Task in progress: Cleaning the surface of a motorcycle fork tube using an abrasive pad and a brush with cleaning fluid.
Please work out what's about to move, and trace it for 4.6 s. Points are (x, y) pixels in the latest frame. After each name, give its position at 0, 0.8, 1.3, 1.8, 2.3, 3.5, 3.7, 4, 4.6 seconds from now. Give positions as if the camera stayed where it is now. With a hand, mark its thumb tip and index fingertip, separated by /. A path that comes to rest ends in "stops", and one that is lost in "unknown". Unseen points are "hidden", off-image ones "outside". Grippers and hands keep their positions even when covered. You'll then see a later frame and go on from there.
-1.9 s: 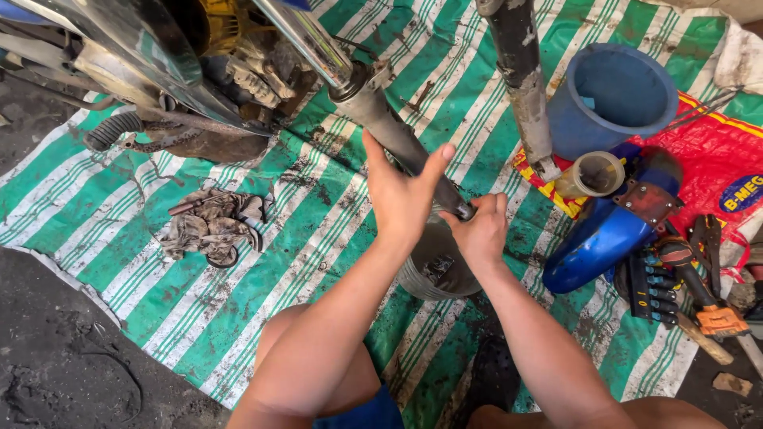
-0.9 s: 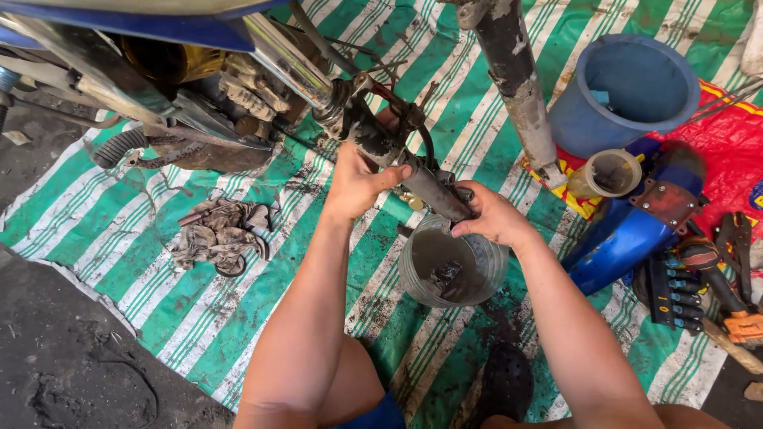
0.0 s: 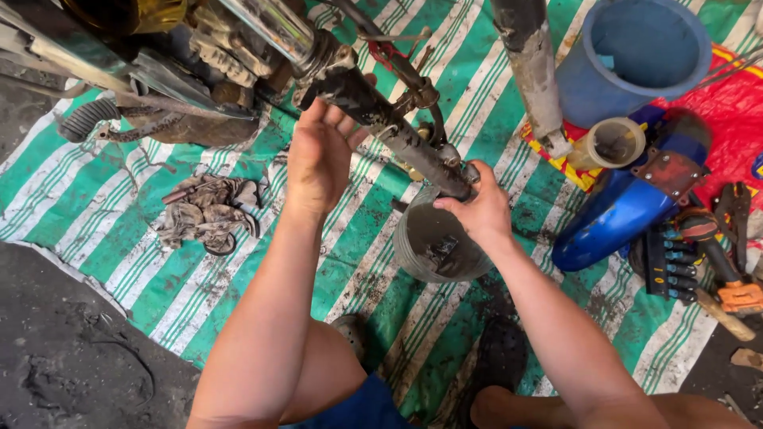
blue-handled scrub brush: hidden hidden hidden hidden hidden (473, 262) (436, 240) (430, 236) (486, 227)
grey motorcycle fork tube with brake hose: (389, 129) (383, 133) (394, 147) (394, 147) (394, 147) (394, 147) (394, 147) (394, 147) (383, 131)
left hand: (312, 137)/(343, 78) (409, 149)/(394, 98) (408, 201)/(386, 197) (425, 266)/(422, 262) (423, 257)/(420, 249) (376, 245)/(371, 221) (377, 234)/(370, 197) (385, 178)/(345, 116) (418, 143)/(398, 81)
right hand: (435, 206)/(472, 168) (427, 207)/(464, 167) (460, 245)/(470, 229) (471, 278)/(474, 272) (604, 273)/(609, 262) (507, 271)/(505, 260) (456, 238)/(461, 243) (441, 246)/(443, 249) (521, 259)/(506, 221)

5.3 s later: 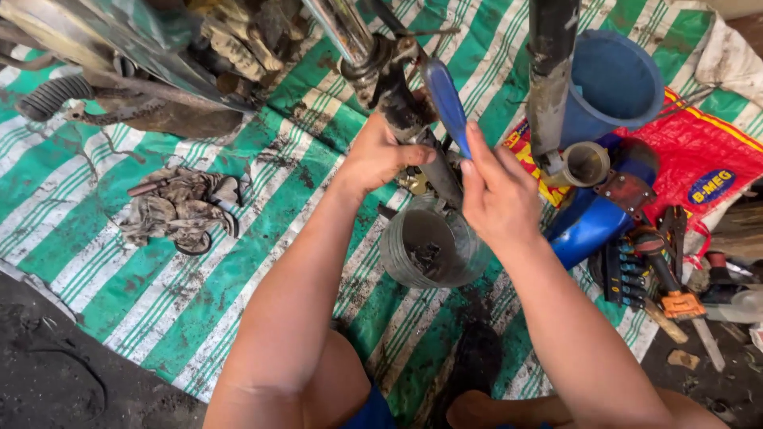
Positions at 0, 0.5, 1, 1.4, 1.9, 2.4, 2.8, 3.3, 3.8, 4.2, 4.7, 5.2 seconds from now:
blue-handled scrub brush: (453, 117) (456, 250) (436, 240) (496, 168) (473, 159) (459, 114) (480, 147) (456, 111) (467, 138) (470, 160) (476, 251) (426, 235)
grey motorcycle fork tube with brake hose: (417, 139) (416, 135) (423, 137) (427, 131) (432, 147) (432, 140) (432, 142) (429, 142) (430, 143) (432, 142) stops
left hand: (444, 168)/(437, 112) (433, 159)/(431, 92) (443, 170)/(438, 96) (453, 152)/(452, 97) (457, 166)/(452, 119) (451, 162)/(447, 132) (454, 162)/(448, 123) (454, 162)/(449, 126) (451, 165)/(446, 118) (458, 172)/(452, 120) (461, 170)/(451, 118) (456, 167)/(450, 111)
right hand: (468, 166)/(462, 128) (480, 264)/(474, 259) (456, 257)/(451, 252) (514, 222)/(510, 182) (480, 194)/(480, 165) (474, 161)/(474, 131) (485, 182)/(487, 154) (471, 153)/(472, 125) (476, 171)/(480, 145) (483, 198)/(486, 174) (505, 279)/(505, 278) (424, 249)/(422, 243)

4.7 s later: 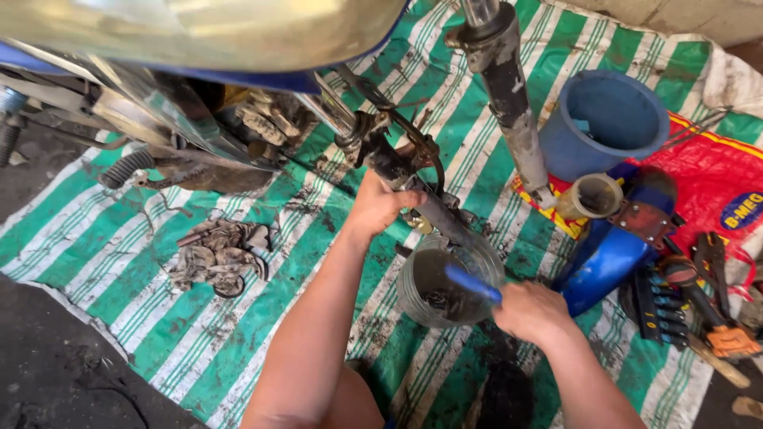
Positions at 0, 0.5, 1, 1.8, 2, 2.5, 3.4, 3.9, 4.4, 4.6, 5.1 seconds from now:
blue-handled scrub brush: (476, 285) (435, 276) (433, 249) (426, 163) (431, 168) (439, 176) (503, 143) (438, 146) (426, 165) (432, 175) (436, 212)
left hand: (437, 206)/(424, 164) (432, 204)/(421, 158) (434, 199)/(427, 169) (428, 188)/(412, 146) (432, 193)/(417, 152) (433, 190)/(415, 148) (425, 188)/(424, 167) (434, 187)/(422, 148) (426, 196)/(420, 164) (424, 199)/(420, 173) (374, 161)/(374, 116)
right hand: (505, 310)/(509, 311) (434, 289)/(433, 284) (437, 298)/(445, 299) (439, 191)/(438, 170) (441, 195)/(441, 175) (455, 202)/(454, 182) (426, 134)/(437, 138) (455, 182)/(456, 164) (443, 194)/(441, 179) (444, 197)/(441, 181) (443, 243)/(442, 220)

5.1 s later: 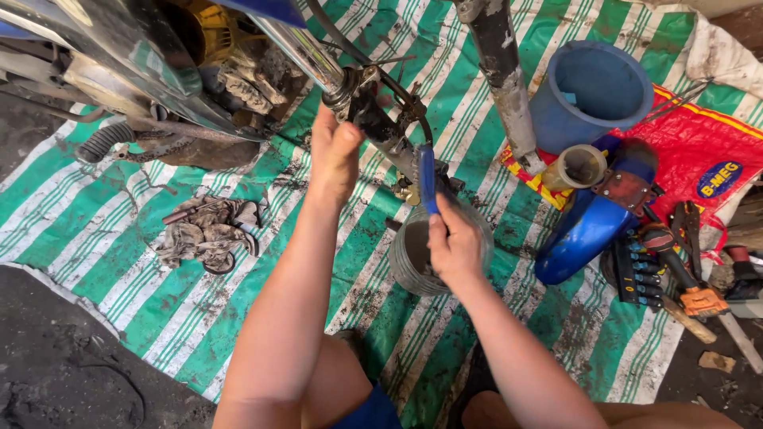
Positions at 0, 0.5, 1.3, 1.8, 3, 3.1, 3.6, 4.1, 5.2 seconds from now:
blue-handled scrub brush: (428, 188) (400, 197) (408, 159) (415, 148) (415, 169) (406, 136) (418, 169) (418, 156) (387, 129)
grey motorcycle fork tube with brake hose: (396, 145) (406, 158) (402, 162) (405, 151) (406, 159) (398, 154) (402, 159) stops
left hand: (366, 132)/(367, 87) (365, 114)/(361, 77) (371, 120)/(368, 77) (373, 117)/(369, 80) (376, 117)/(376, 76) (376, 118)/(377, 83) (383, 122)/(377, 80) (379, 123)/(381, 81) (301, 91)/(330, 59)
right hand: (435, 219)/(435, 196) (395, 211)/(395, 190) (396, 185)/(381, 188) (409, 162)/(395, 164) (417, 194)/(416, 165) (410, 168)/(405, 145) (423, 192)/(416, 174) (418, 189)/(407, 181) (406, 171)/(412, 146)

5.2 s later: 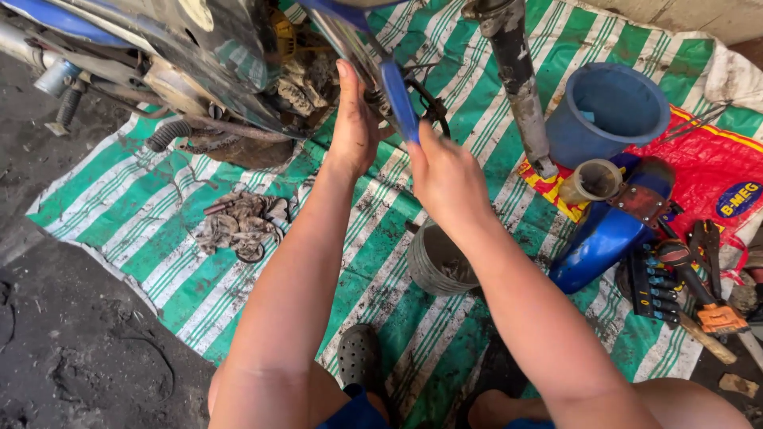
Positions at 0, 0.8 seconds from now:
blue-handled scrub brush: (404, 113) (428, 77)
grey motorcycle fork tube with brake hose: (420, 137) (418, 162)
left hand: (336, 75)/(359, 60) (277, 102)/(369, 77)
right hand: (418, 149)/(424, 129) (454, 70)/(453, 62)

